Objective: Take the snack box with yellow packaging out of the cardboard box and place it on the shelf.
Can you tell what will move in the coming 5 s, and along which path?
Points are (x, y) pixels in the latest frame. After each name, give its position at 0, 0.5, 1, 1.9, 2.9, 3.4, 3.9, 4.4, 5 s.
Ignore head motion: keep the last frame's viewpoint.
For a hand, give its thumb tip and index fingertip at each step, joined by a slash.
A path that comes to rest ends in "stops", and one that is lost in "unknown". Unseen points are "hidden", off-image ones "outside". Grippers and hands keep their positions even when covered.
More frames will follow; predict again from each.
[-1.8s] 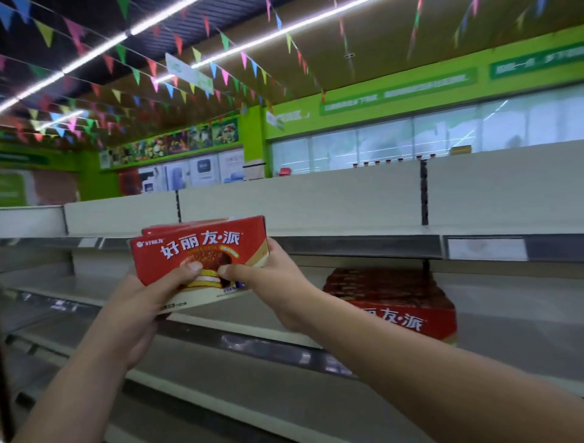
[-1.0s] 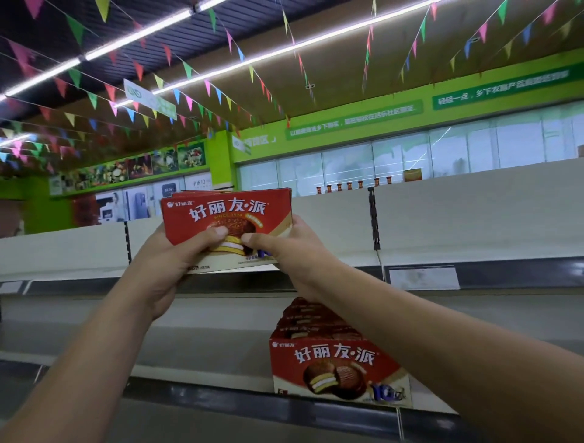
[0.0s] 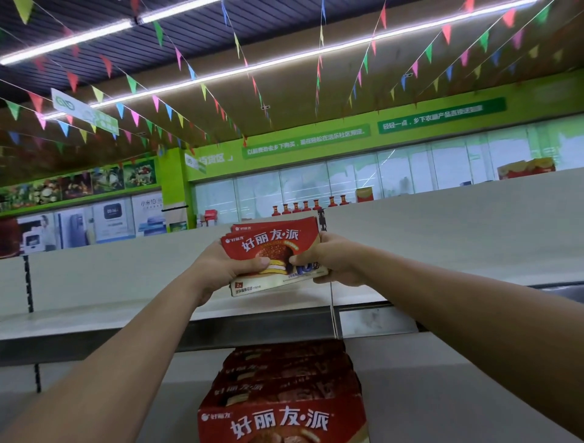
red Choco Pie box stack: (274, 256) (282, 260) (279, 271) (280, 271) (266, 290) (266, 290) hidden hidden hidden
left hand: (274, 266)/(261, 246) (284, 268)/(274, 249) (272, 285)/(271, 263) (266, 264)/(234, 244) (100, 343)/(100, 319) outside unknown
right hand: (288, 264)/(296, 249) (299, 273)/(297, 253) (306, 287)/(296, 267) (288, 263)/(308, 242) (142, 359)/(167, 287) outside unknown

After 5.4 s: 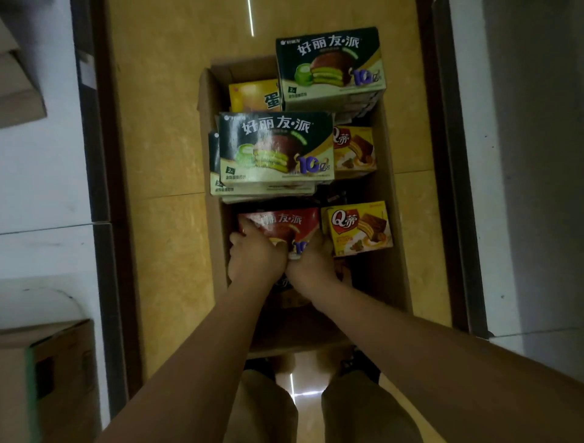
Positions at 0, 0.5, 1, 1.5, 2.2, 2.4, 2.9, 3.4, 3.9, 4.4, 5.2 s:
red Choco Pie box: (281, 232) (289, 234) (286, 251) (290, 275) (299, 258) (325, 236) hidden hidden hidden hidden hidden
left hand: (286, 242)/(244, 218) (306, 239)/(291, 207) (302, 249)/(288, 224) (301, 275)/(291, 238) (303, 261)/(277, 190) (329, 243)/(300, 145) unknown
right hand: (280, 250)/(318, 225) (279, 244)/(279, 249) (276, 259)/(275, 254) (275, 288)/(276, 280) (280, 288)/(285, 272) (296, 280)/(299, 253) unknown

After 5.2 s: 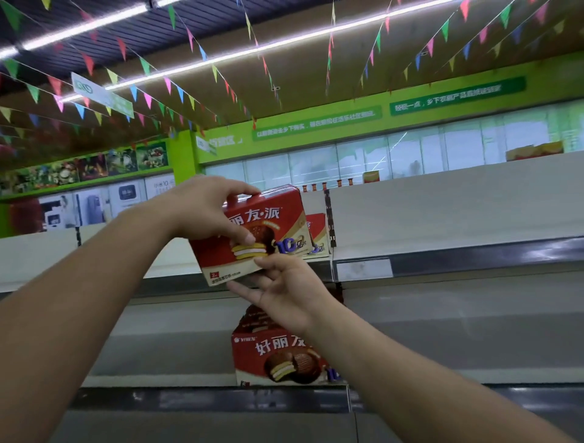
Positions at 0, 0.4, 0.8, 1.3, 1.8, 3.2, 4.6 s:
red Choco Pie box: (253, 235) (283, 227) (291, 236) (286, 243) (287, 242) hidden hidden
left hand: (254, 239)/(260, 186) (285, 227)/(289, 183) (297, 233)/(303, 200) (293, 243)/(299, 209) (291, 246)/(292, 204) outside outside
right hand: (250, 266)/(241, 253) (300, 238)/(299, 231) (323, 240)/(327, 236) (328, 234)/(323, 236) (325, 238)/(331, 221) outside outside

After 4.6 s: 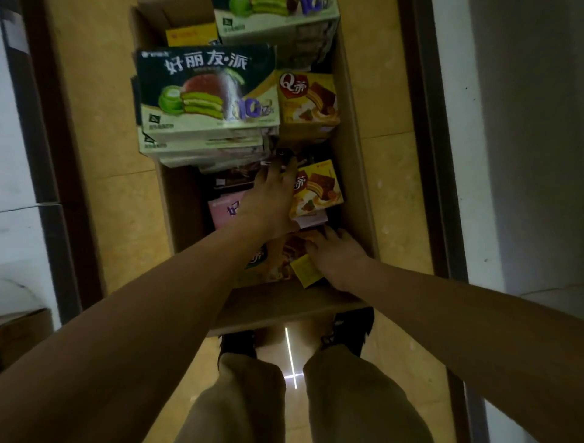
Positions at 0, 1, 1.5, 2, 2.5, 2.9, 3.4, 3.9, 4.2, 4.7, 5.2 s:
yellow Q snack box: (314, 188) (292, 192) hidden hidden hidden hidden hidden hidden hidden hidden hidden
left hand: (297, 229)/(290, 159) (277, 228)/(274, 151) unknown
right hand: (328, 266)/(311, 238) (311, 287)/(283, 224) unknown

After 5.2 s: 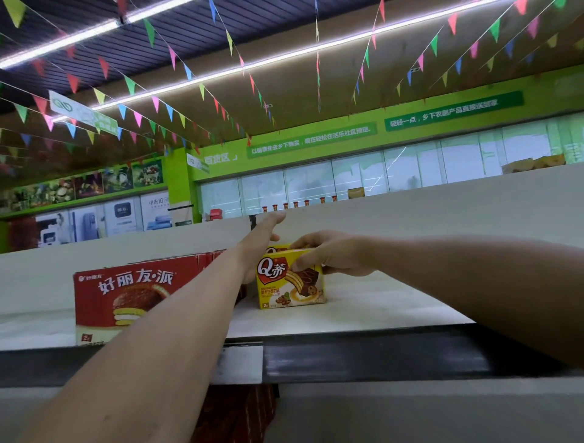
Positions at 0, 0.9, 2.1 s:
yellow Q snack box: (290, 278) (288, 280) (153, 339)
left hand: (286, 215)/(284, 239) (282, 208)/(275, 225) outside
right hand: (293, 269)/(289, 254) (283, 273)/(288, 242) outside

